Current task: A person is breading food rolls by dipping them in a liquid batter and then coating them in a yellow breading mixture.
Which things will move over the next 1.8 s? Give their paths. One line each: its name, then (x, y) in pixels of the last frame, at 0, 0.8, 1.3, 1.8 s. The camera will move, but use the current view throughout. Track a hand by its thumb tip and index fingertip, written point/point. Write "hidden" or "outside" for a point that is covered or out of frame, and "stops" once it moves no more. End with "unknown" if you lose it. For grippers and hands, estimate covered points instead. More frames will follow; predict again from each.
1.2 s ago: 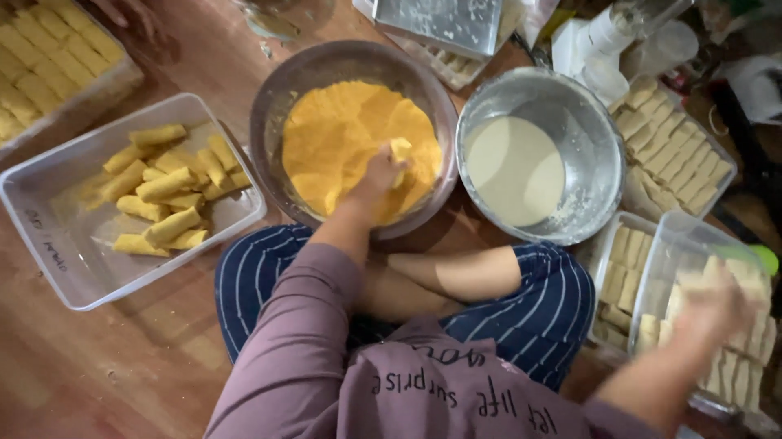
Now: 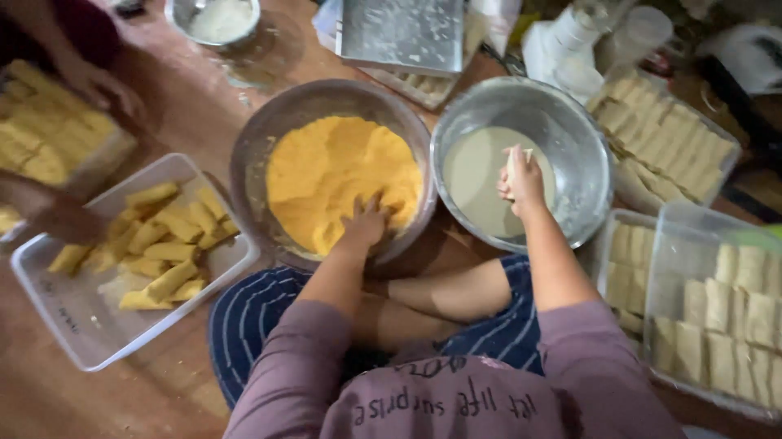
batter-dipped food roll: (516, 168) (384, 191) (405, 210) (386, 214)
left hand: (392, 227)/(395, 209) (392, 207)/(381, 200) (400, 218)/(394, 205) (398, 198)/(389, 190)
right hand: (521, 146)/(509, 151) (662, 196)/(666, 173) unknown

